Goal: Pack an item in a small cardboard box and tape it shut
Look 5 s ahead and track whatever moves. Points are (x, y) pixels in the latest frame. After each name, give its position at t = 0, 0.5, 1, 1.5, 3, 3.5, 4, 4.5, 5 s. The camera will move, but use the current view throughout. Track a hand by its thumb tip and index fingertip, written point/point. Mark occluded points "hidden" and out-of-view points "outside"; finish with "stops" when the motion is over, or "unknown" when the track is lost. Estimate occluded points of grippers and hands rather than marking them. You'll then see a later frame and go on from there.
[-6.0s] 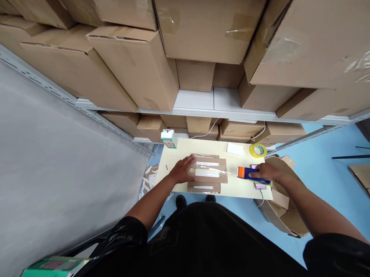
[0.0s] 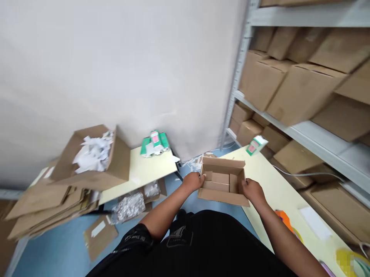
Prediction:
small brown cardboard box: (223, 182) (170, 184) (152, 181) (150, 176) (156, 187) (216, 191) (255, 187) (254, 181) (254, 181)
wad of white packing paper: hidden hidden hidden (99, 162) (157, 189) (209, 186) (246, 181) (245, 177) (245, 177)
left hand: (205, 175)/(200, 181) (110, 196)/(113, 196) (78, 174)/(77, 167) (88, 170)/(93, 163) (127, 192)/(129, 179) (194, 184)/(198, 176) (238, 172)/(242, 168) (251, 149)/(249, 146) (262, 143)/(264, 135)
right hand: (243, 180)/(242, 187) (182, 177)/(185, 183) (160, 173)/(167, 177) (158, 168)/(164, 173) (176, 183)/(178, 189) (236, 200)/(235, 208) (275, 206)/(272, 210) (276, 199)/(274, 203) (289, 211)/(289, 217)

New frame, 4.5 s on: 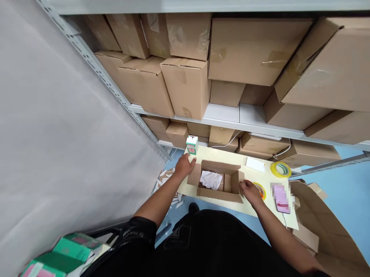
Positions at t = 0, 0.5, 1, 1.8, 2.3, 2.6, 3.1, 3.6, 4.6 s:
small brown cardboard box: (219, 181) (219, 181) (219, 181) (219, 181) (220, 184) (222, 186) (193, 218) outside outside
green and white product carton: (192, 145) (191, 141) (188, 144) (218, 181) (218, 180) (219, 181) (189, 213) outside outside
wad of white packing paper: (210, 180) (210, 180) (210, 180) (212, 185) (212, 188) (215, 190) hidden hidden hidden
left hand: (196, 159)/(192, 155) (198, 142)/(194, 134) (183, 144)/(179, 139) (206, 177)/(206, 173) (200, 183)/(199, 175) (202, 187)/(200, 180) (154, 263)/(143, 254) unknown
right hand: (240, 181)/(241, 183) (253, 186)/(254, 185) (248, 183)/(246, 186) (229, 180)/(232, 181) (237, 185)/(237, 188) (239, 184)/(239, 189) (209, 196)/(215, 200) (156, 273)/(166, 274) outside

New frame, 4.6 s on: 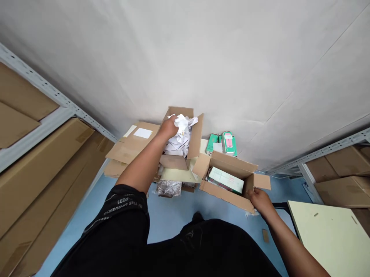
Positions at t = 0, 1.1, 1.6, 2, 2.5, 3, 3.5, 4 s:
small brown cardboard box: (229, 180) (234, 185) (260, 203) (335, 260) outside outside outside outside
green and white product carton: (226, 180) (238, 189) (250, 192) (323, 247) outside outside stops
wad of white packing paper: (182, 124) (237, 182) (267, 204) outside outside outside stops
left hand: (176, 128)/(177, 119) (228, 183)/(234, 174) unknown
right hand: (249, 190)/(249, 198) (255, 195)/(254, 201) (289, 225)/(286, 232) outside outside outside outside outside

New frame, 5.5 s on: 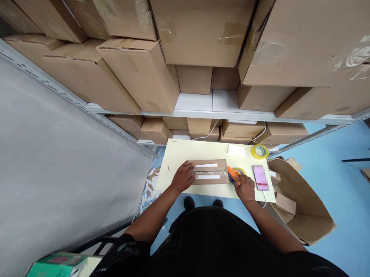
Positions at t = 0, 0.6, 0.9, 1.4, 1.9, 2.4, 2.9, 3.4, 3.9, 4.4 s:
blue and orange tape dispenser: (236, 175) (245, 168) (224, 164) (212, 169) (223, 170) (217, 171) (217, 171) (218, 171) (252, 172) (246, 180)
left hand: (195, 175)/(196, 168) (199, 173)/(205, 173) (199, 163)/(202, 169) (198, 165)/(198, 167) (188, 162)/(190, 165) (185, 169)/(187, 173) (187, 171)/(185, 163) (202, 180)/(199, 162) (203, 179)/(200, 162) unknown
right hand: (235, 179)/(235, 177) (248, 171)/(247, 174) (227, 165)/(230, 170) (213, 171)/(220, 173) (225, 173)/(234, 174) (217, 173)/(223, 174) (217, 172)/(222, 174) (218, 172)/(225, 173) (252, 173)/(259, 175) (244, 169)/(247, 176)

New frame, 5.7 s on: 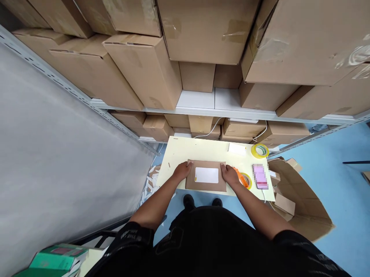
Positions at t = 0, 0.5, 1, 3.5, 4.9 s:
small brown cardboard box: (206, 175) (205, 172) (205, 172) (204, 171) (212, 157)
left hand: (193, 161)/(191, 167) (177, 168)/(179, 169) (207, 186)/(208, 182) (191, 171)/(206, 168) (219, 174)/(211, 157)
right hand: (222, 164)/(222, 172) (235, 181)/(240, 181) (238, 182)/(238, 179) unknown

